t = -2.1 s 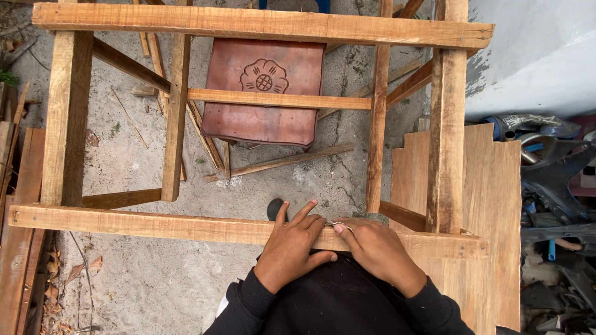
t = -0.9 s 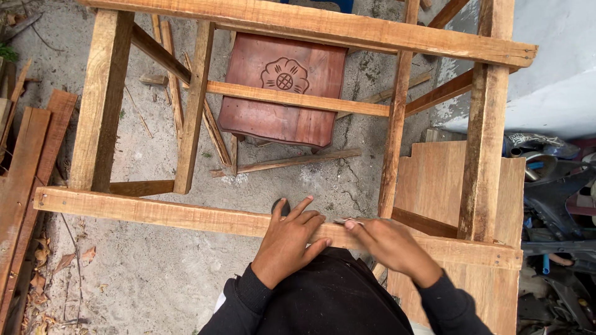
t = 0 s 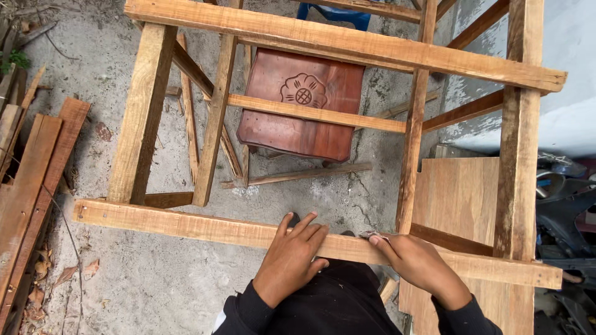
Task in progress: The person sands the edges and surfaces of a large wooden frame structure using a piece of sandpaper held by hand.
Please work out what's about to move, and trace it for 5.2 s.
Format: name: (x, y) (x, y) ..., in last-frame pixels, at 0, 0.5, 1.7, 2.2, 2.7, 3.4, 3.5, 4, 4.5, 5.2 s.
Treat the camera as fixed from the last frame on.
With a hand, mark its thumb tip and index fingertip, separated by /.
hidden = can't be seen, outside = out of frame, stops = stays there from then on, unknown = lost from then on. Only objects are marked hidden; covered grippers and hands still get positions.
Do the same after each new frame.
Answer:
folded piece of sandpaper: (371, 235) (334, 232) (310, 219) (307, 220) (325, 214) (315, 212) (310, 217) (271, 213) (308, 215) (282, 211)
left hand: (327, 267)/(326, 229) (326, 265)/(324, 221) (294, 220)/(292, 209) (293, 238)/(289, 216) (280, 229)/(280, 213) (270, 245)/(264, 206) (269, 252)/(264, 210) (259, 247)/(260, 207) (257, 245)/(258, 206) (246, 245)/(246, 199)
right hand: (368, 233)/(371, 243) (334, 233)/(338, 241) (310, 223)/(314, 229) (311, 223)/(313, 222) (321, 217)/(339, 239) (311, 220)/(316, 228) (305, 219)/(320, 237) (274, 212)/(278, 217) (306, 219)/(313, 235) (283, 207)/(288, 216)

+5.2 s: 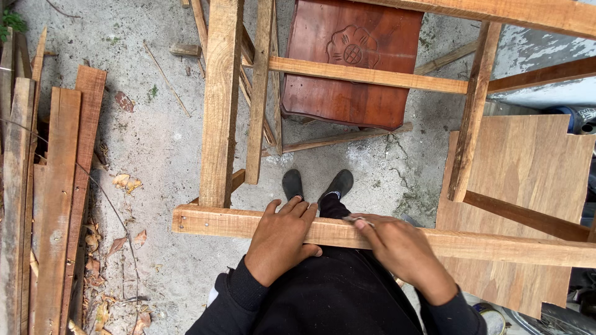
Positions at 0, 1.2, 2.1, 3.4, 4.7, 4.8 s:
folded piece of sandpaper: (354, 219) (358, 205) (342, 212) (296, 204) (281, 193) (277, 192)
left hand: (320, 256)/(313, 206) (315, 240)/(303, 190) (289, 229)/(288, 210) (298, 242)/(286, 198) (235, 213)/(230, 184) (235, 213)/(232, 182)
right hand: (359, 218)/(358, 222) (359, 211)/(373, 230) (337, 209)/(338, 213) (296, 203)/(301, 202) (283, 201)/(286, 193) (277, 200)/(281, 192)

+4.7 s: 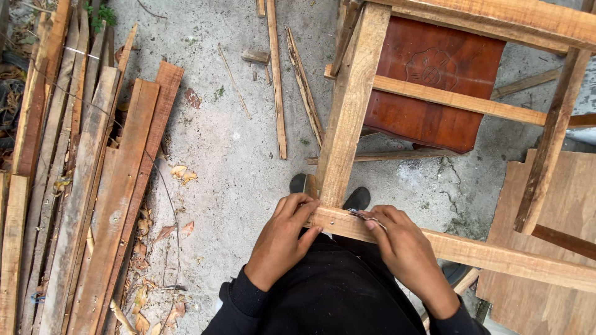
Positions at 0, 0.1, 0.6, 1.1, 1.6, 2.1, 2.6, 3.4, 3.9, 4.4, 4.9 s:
folded piece of sandpaper: (361, 215) (359, 214) (318, 208) (315, 200) (353, 210) (338, 217) (322, 221) (375, 223) (322, 208) (343, 205) (369, 215)
left hand: (321, 230)/(317, 201) (322, 230)/(322, 200) (316, 221)/(314, 186) (311, 224)/(311, 181) (309, 226)/(312, 187) (312, 230)/(313, 192) (326, 231)/(324, 192) (335, 249)/(328, 212) (320, 228)/(315, 186) (316, 225)/(312, 186) (328, 235)/(322, 190)
right hand: (367, 223)/(364, 215) (362, 222)/(361, 214) (325, 213)/(326, 206) (321, 207)/(323, 201) (349, 215)/(350, 214) (340, 222)/(338, 214) (328, 229)/(328, 213) (378, 231)/(378, 224) (330, 215)/(328, 207) (345, 210)/(346, 210) (369, 220)/(366, 215)

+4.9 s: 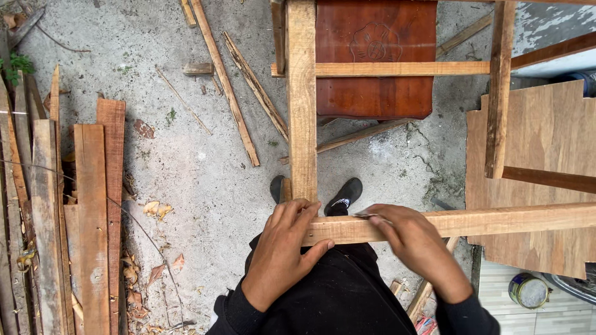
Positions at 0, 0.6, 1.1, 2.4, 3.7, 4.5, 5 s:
folded piece of sandpaper: (366, 215) (348, 224) (362, 224) (317, 213) (310, 212) (332, 212) (400, 222)
left hand: (333, 248)/(316, 204) (349, 255)/(332, 220) (351, 250)/(337, 220) (322, 236)/(308, 198) (309, 231)/(294, 190) (305, 232)/(297, 198) (346, 265)/(332, 225)
right hand: (367, 221)/(363, 215) (356, 233)/(352, 220) (372, 234)/(366, 221) (323, 219)/(321, 211) (312, 220)/(313, 208) (340, 220)/(333, 207) (398, 227)/(395, 226)

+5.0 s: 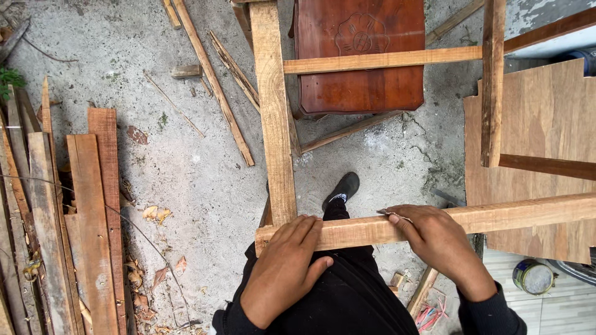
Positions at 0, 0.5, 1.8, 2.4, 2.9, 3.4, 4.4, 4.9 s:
folded piece of sandpaper: (387, 213) (405, 216) (436, 224) (446, 222) (471, 227) (489, 214) (511, 215) (519, 229)
left hand: (332, 261)/(316, 221) (348, 267)/(334, 228) (434, 264)/(418, 225) (441, 272)/(432, 223) (468, 266)/(452, 220) (471, 259)/(452, 220) (474, 255)/(455, 221) (535, 264)/(510, 226)
right hand: (386, 219)/(384, 217) (406, 220)/(403, 226) (450, 229)/(439, 225) (462, 221)/(451, 221) (484, 235)/(474, 219) (500, 220)/(489, 220) (515, 214)/(505, 217) (538, 230)/(521, 228)

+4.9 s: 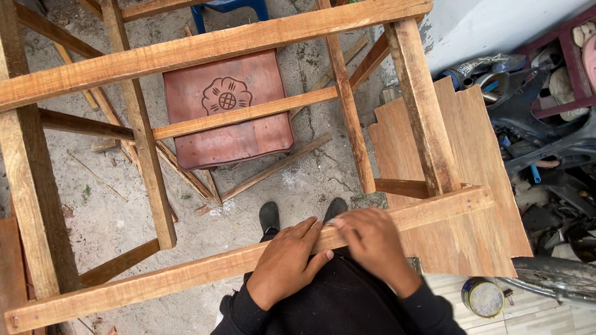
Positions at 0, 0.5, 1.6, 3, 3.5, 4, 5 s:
folded piece of sandpaper: (334, 222) (360, 226) (416, 214) (418, 207) (406, 215) (390, 220) (426, 215)
left hand: (331, 253)/(319, 220) (333, 237)/(327, 223) (360, 229)/(351, 218) (373, 239)/(363, 218) (373, 244)/(365, 219) (384, 242)/(375, 219) (402, 247)/(384, 216)
right hand: (344, 220)/(342, 221) (373, 231)/(365, 220) (424, 219)/(416, 211) (428, 208)/(425, 199) (410, 223)/(400, 211) (399, 226)/(390, 211) (438, 221)/(421, 211)

